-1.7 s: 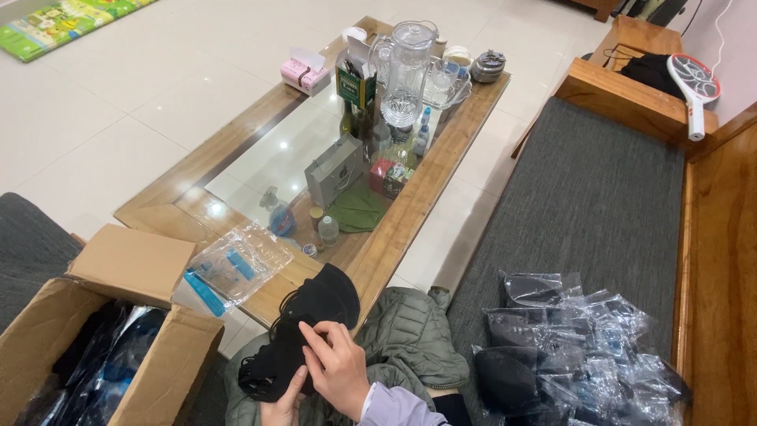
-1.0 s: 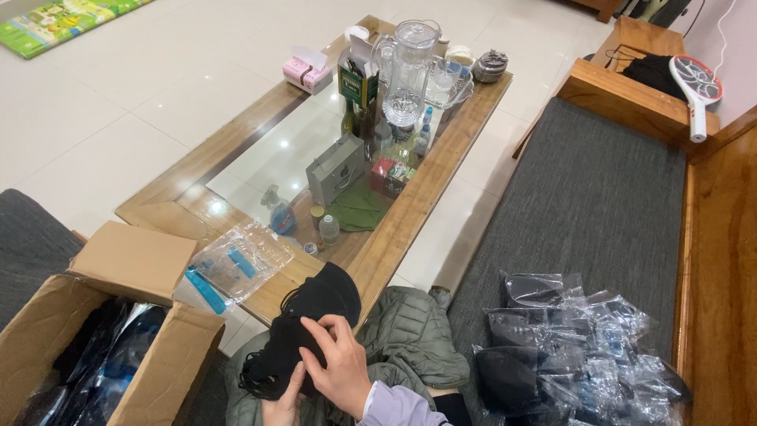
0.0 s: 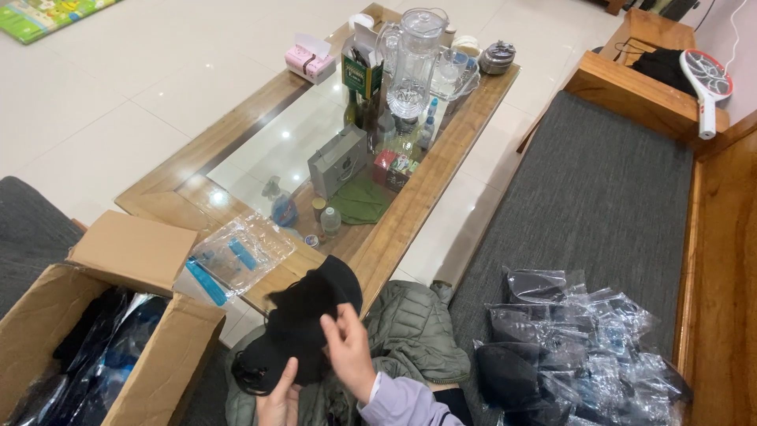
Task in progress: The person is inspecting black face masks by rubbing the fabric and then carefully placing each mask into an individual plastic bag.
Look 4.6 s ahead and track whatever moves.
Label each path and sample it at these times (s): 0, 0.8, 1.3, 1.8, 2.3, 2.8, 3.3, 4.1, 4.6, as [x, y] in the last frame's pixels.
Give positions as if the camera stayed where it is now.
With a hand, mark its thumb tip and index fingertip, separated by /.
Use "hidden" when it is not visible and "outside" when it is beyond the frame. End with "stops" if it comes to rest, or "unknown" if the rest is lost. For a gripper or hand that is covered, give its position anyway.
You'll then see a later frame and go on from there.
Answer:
stack of black face masks: [272, 361] [266, 353] [280, 344] [280, 347] [268, 355] [256, 351] [267, 353] [283, 355] [277, 360]
black face mask: [303, 308] [315, 291] [321, 293] [321, 293] [321, 293] hidden hidden hidden hidden
black face mask: hidden hidden hidden hidden [278, 346] [310, 298] [318, 295] [326, 290] [326, 290]
left hand: [293, 367]/[280, 344] [276, 367]/[265, 351] [297, 353]/[277, 335] [308, 358]/[290, 340] [294, 358]/[275, 338] [264, 365]/[277, 347] [279, 371]/[284, 353] [312, 366]/[293, 341] [311, 364]/[297, 342]
right hand: [326, 322]/[328, 316] [342, 302]/[349, 293] [343, 302]/[346, 287] [309, 335]/[303, 307] [303, 356]/[299, 347] [338, 309]/[342, 300] [342, 305]/[348, 287] [309, 337]/[305, 311] [305, 351]/[302, 345]

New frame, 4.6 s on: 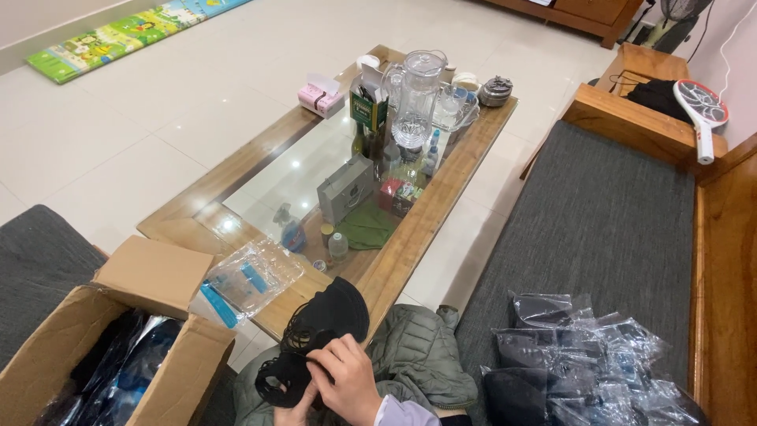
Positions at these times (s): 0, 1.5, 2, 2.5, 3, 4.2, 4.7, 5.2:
stack of black face masks: [284, 379] [275, 368] [279, 369] [288, 370] [291, 376] [262, 375] [279, 369] [282, 372]
black face mask: [297, 363] [326, 305] [330, 304] [330, 304] [330, 304] hidden hidden hidden
black face mask: hidden hidden hidden hidden [299, 358] [318, 312] [323, 306] [327, 306]
left hand: [317, 384]/[304, 361] [283, 382]/[289, 361] [287, 381]/[282, 356] [303, 386]/[286, 358] [323, 389]/[307, 359] [272, 386]/[279, 366] [294, 385]/[292, 375] [292, 382]/[289, 361]
right hand: [312, 366]/[309, 359] [349, 327]/[355, 302] [348, 328]/[348, 312] [317, 345]/[315, 327] [311, 354]/[307, 339] [346, 323]/[351, 316] [348, 321]/[355, 304] [348, 325]/[351, 312]

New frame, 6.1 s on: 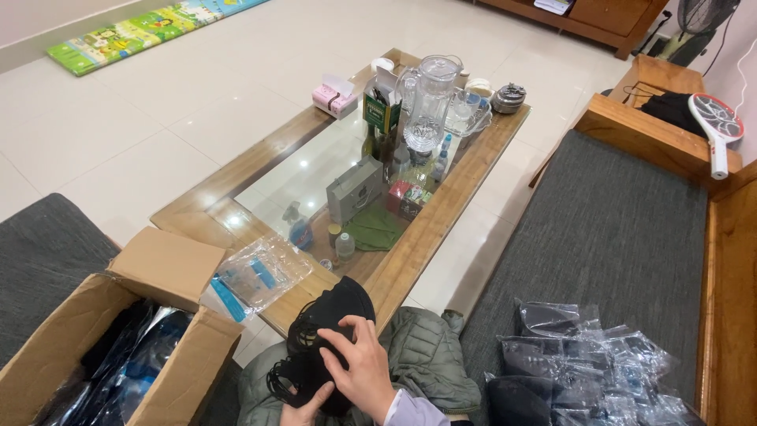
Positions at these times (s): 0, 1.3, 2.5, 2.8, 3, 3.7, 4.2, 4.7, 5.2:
stack of black face masks: [302, 375] [271, 376] [297, 375] [304, 376] [301, 377] [288, 372] [272, 373] [279, 373] [287, 366]
black face mask: [309, 361] [328, 316] [343, 304] [343, 304] [343, 304] [343, 304] hidden hidden hidden
black face mask: hidden hidden hidden hidden [310, 361] [308, 350] [327, 318] [332, 308] [341, 307]
left hand: [331, 389]/[319, 359] [275, 386]/[287, 371] [305, 384]/[296, 362] [328, 389]/[317, 360] [330, 389]/[320, 361] [315, 387]/[300, 359] [281, 387]/[284, 366] [291, 386]/[300, 364] [298, 381]/[305, 374]
right hand: [326, 353]/[321, 333] [354, 327]/[354, 317] [352, 325]/[348, 317] [329, 353]/[329, 332] [328, 357]/[325, 347] [326, 369]/[323, 360] [355, 329]/[356, 322] [358, 325]/[367, 302] [353, 327]/[358, 307]

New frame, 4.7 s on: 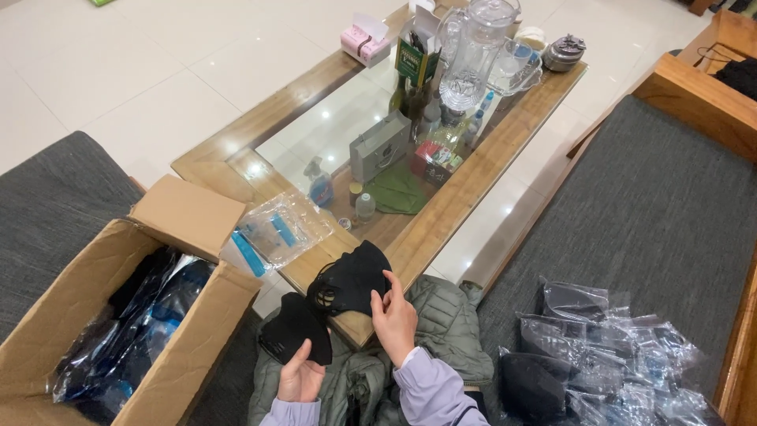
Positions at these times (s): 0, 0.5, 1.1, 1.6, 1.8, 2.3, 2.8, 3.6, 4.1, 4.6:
stack of black face masks: [296, 331] [304, 325] [320, 326] [314, 326] [303, 329] [294, 325] [302, 331] [309, 327] [309, 329] [301, 325]
black face mask: hidden hidden hidden [323, 318] [316, 323] [341, 284] [350, 283] [358, 274] stops
left hand: [307, 345]/[316, 325] [314, 340]/[321, 334] [337, 342]/[330, 318] [337, 337]/[330, 315] [330, 334]/[323, 310] [305, 333]/[324, 322] [314, 343]/[317, 320] [322, 338]/[319, 321] [329, 340]/[324, 320] [320, 334]/[323, 322]
right hand: [376, 295]/[387, 273] [371, 297]/[378, 278] [351, 302]/[353, 288] [342, 328]/[342, 318] [339, 345]/[338, 332] [369, 290]/[370, 289] [376, 299]/[385, 286] [342, 304]/[345, 282] [335, 322]/[334, 312] [334, 336]/[333, 326]

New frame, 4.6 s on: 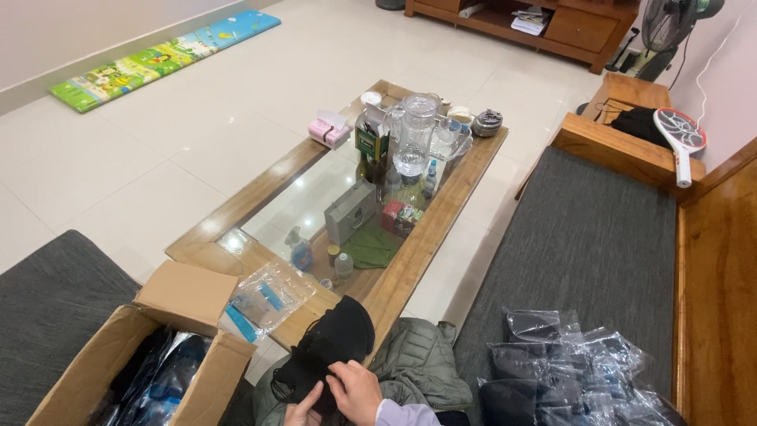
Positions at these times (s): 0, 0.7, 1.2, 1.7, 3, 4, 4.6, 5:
black face mask: [311, 368] [337, 329] [338, 330] [343, 323] [343, 323] hidden hidden hidden
black face mask: hidden hidden hidden hidden [312, 364] [333, 324] [342, 321] [342, 321]
left hand: [317, 384]/[319, 373] [302, 389]/[317, 377] [304, 392]/[314, 375] [309, 388]/[325, 379] [327, 387]/[319, 366] [309, 387]/[320, 374] [313, 383]/[323, 370] [312, 381]/[328, 378]
right hand: [331, 380]/[330, 372] [358, 342]/[358, 336] [362, 336]/[367, 330] [361, 341]/[363, 323] [322, 362]/[321, 348] [358, 338]/[364, 321] stops

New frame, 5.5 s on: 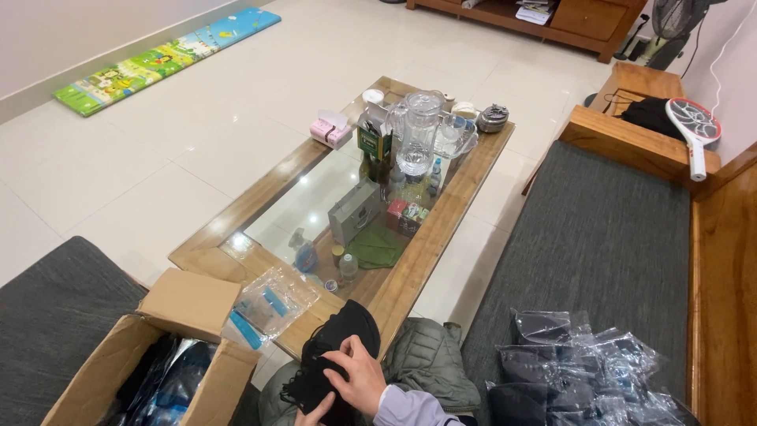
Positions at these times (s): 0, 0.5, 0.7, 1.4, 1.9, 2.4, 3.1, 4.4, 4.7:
black face mask: [317, 374] [314, 381] [315, 374] [339, 338] [347, 326] stops
left hand: [333, 396]/[323, 371] [324, 393]/[329, 380] [318, 392]/[319, 376] [306, 392]/[317, 376] [312, 394]/[322, 379] [333, 401]/[325, 378] [335, 401]/[328, 379] [332, 396]/[329, 383] [322, 391]/[327, 385]
right hand: [330, 374]/[325, 358] [331, 385]/[326, 376] [332, 391]/[329, 385] [364, 348]/[368, 338] [362, 348]/[368, 322] [332, 373]/[325, 355] [334, 374]/[325, 363] [328, 375]/[320, 366] [329, 388]/[326, 380]

